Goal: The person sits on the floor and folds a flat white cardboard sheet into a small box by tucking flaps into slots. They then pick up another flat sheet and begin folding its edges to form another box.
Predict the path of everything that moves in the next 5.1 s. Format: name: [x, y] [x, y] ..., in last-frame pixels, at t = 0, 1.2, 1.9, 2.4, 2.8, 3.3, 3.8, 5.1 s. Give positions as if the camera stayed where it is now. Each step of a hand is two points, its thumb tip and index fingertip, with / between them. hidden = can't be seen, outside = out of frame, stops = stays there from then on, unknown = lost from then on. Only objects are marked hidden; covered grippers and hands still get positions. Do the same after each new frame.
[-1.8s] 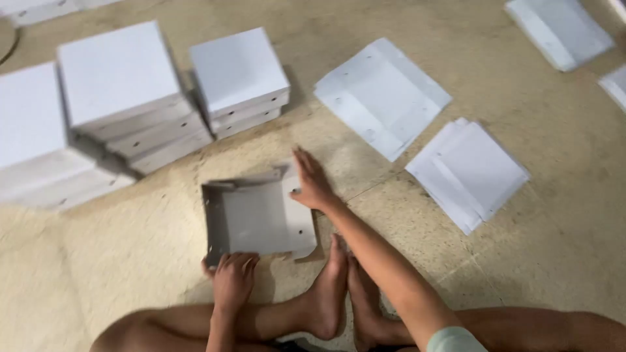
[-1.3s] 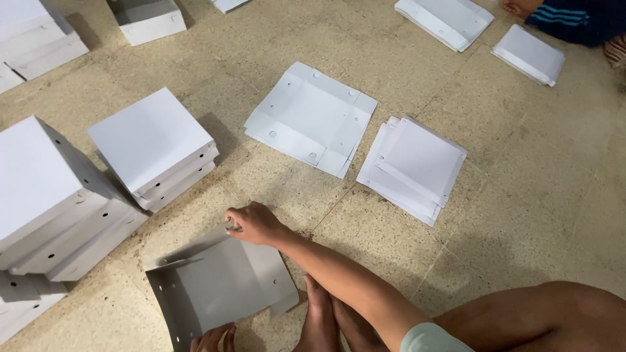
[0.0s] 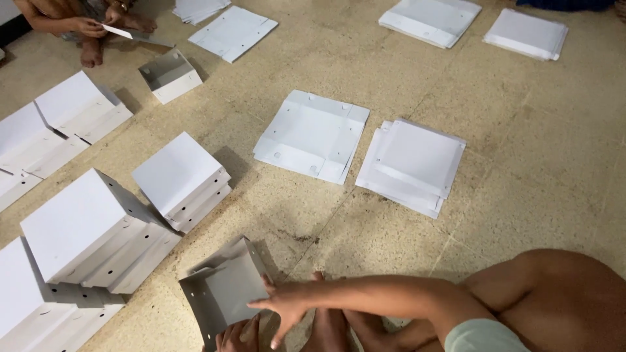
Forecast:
white cardboard box tray with grey interior: [228, 290] [210, 288] [212, 293] [216, 291] [219, 291] [217, 290] [231, 276] [188, 284]
left hand: [257, 320]/[254, 321] [231, 316]/[232, 320] [236, 326]/[192, 324] [230, 330]/[202, 328] [228, 333]/[211, 328] [231, 330]/[216, 326] [259, 321]/[260, 323] [248, 299]/[245, 300]
right hand: [273, 349]/[246, 303] [266, 272]/[267, 273] [260, 288]/[251, 271] [258, 298]/[250, 269] [257, 291]/[247, 273] [255, 291]/[246, 269] [267, 267]/[274, 241] [226, 289]/[229, 287]

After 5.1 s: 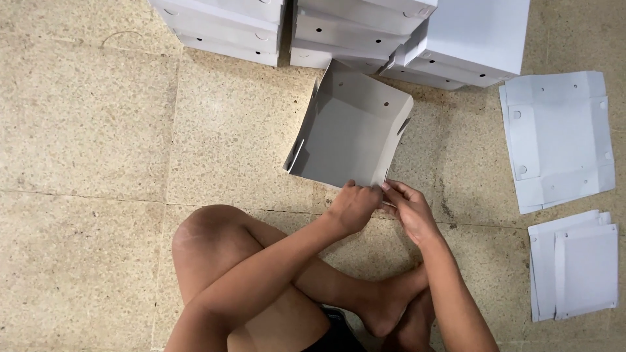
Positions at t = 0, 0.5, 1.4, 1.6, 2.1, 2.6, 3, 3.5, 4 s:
white cardboard box tray with grey interior: [347, 130] [348, 130] [348, 135] [345, 137] [345, 135] [341, 135] [331, 136] [325, 144] [336, 167]
left hand: [373, 204]/[371, 203] [371, 208]/[371, 201] [388, 185]/[390, 199] [389, 192]/[396, 184] [391, 189]/[398, 182] [393, 189]/[392, 180] [366, 200]/[366, 191] [361, 198]/[356, 190] [370, 208]/[361, 179]
right hand: [383, 186]/[379, 181] [387, 197]/[379, 195] [411, 187]/[404, 190] [411, 186]/[403, 192] [408, 187]/[402, 195] [399, 195]/[397, 189] [380, 207]/[372, 198] [356, 215]/[355, 200] [390, 200]/[428, 168]

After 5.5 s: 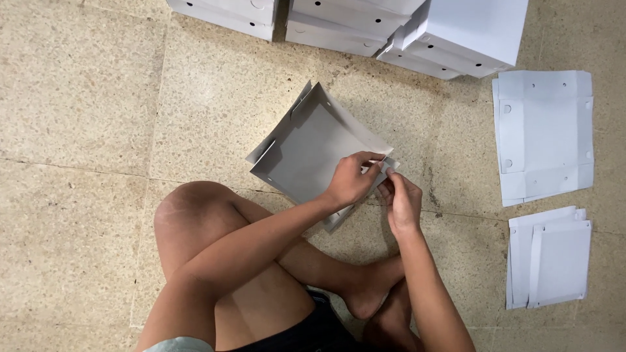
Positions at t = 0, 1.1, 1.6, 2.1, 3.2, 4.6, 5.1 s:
white cardboard box tray with grey interior: [318, 152] [317, 153] [317, 154] [316, 155] [312, 156] [361, 163] [361, 169]
left hand: [380, 163]/[386, 157] [378, 166]/[382, 162] [377, 164]/[380, 163] [377, 164]/[382, 163] [372, 174]/[377, 166] [320, 221]/[320, 173] [324, 199]/[314, 157]
right hand: [387, 170]/[383, 174] [385, 176]/[381, 180] [384, 172]/[380, 176] [385, 172]/[382, 175] [377, 184]/[375, 166] [400, 203]/[421, 178] [380, 220]/[401, 189]

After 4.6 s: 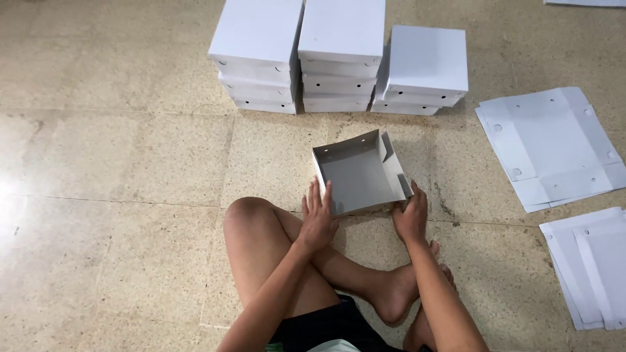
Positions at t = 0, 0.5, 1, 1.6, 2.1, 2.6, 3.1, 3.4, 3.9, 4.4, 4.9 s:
white cardboard box tray with grey interior: [360, 174] [363, 181] [367, 172] [350, 172] [340, 177] stops
left hand: [336, 222]/[328, 183] [341, 211]/[329, 180] [343, 202]/[332, 177] [377, 218]/[365, 203] [377, 219]/[370, 208] [375, 216]/[370, 209] [373, 210]/[368, 208] [373, 210]/[368, 207] [373, 209]/[368, 206] [369, 211]/[368, 208] [368, 211]/[367, 209]
right hand: [400, 204]/[413, 182] [381, 214]/[396, 191] [379, 203]/[403, 184] [380, 221]/[382, 193] [375, 199]/[375, 198] [375, 205]/[372, 211] [382, 202]/[377, 208] [384, 202]/[377, 207] [377, 203]/[375, 205] [376, 205]/[375, 207] [376, 204]/[376, 211]

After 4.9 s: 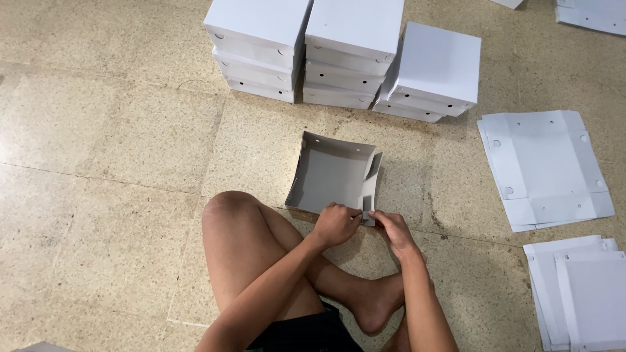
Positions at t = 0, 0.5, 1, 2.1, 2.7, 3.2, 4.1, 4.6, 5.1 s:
white cardboard box tray with grey interior: [334, 176] [333, 176] [332, 176] [331, 177] [331, 177] [331, 178] [336, 169] [353, 174] [344, 178]
left hand: [359, 217]/[358, 214] [361, 215]/[360, 210] [355, 213]/[356, 209] [357, 215]/[358, 211] [356, 212]/[358, 206] [363, 225]/[360, 218] [343, 219]/[350, 213] [353, 218]/[357, 203] [358, 213]/[363, 207]
right hand: [368, 210]/[368, 217] [366, 209]/[365, 217] [364, 213]/[363, 216] [364, 216]/[365, 217] [359, 221]/[363, 216] [364, 223]/[363, 216] [381, 216]/[403, 198] [383, 212]/[393, 202] [382, 206]/[384, 200]

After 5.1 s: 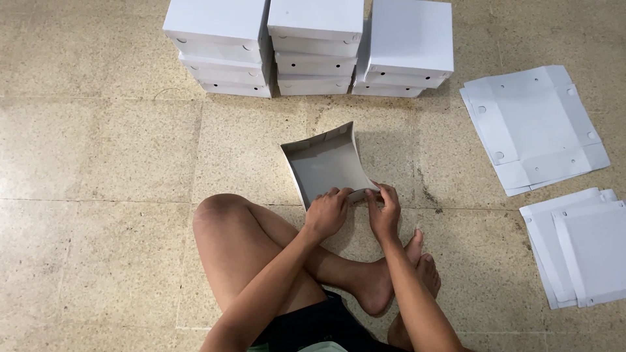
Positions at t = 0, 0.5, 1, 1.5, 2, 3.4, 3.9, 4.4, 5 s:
white cardboard box tray with grey interior: [328, 166] [324, 167] [322, 169] [317, 166] [314, 167] [312, 169] [321, 174] [342, 169] [344, 167]
left hand: [346, 200]/[350, 192] [357, 198]/[356, 196] [356, 191]/[359, 188] [354, 181]/[365, 178] [351, 176]/[361, 173] [354, 182]/[364, 175] [352, 209]/[358, 201] [316, 209]/[317, 204] [321, 203]/[292, 164]
right hand: [369, 189]/[371, 183] [362, 192]/[364, 187] [365, 192]/[377, 182] [363, 181]/[365, 182] [367, 183]/[367, 183] [364, 181]/[364, 179] [360, 207]/[362, 194] [368, 205]/[376, 218] [369, 199]/[390, 169]

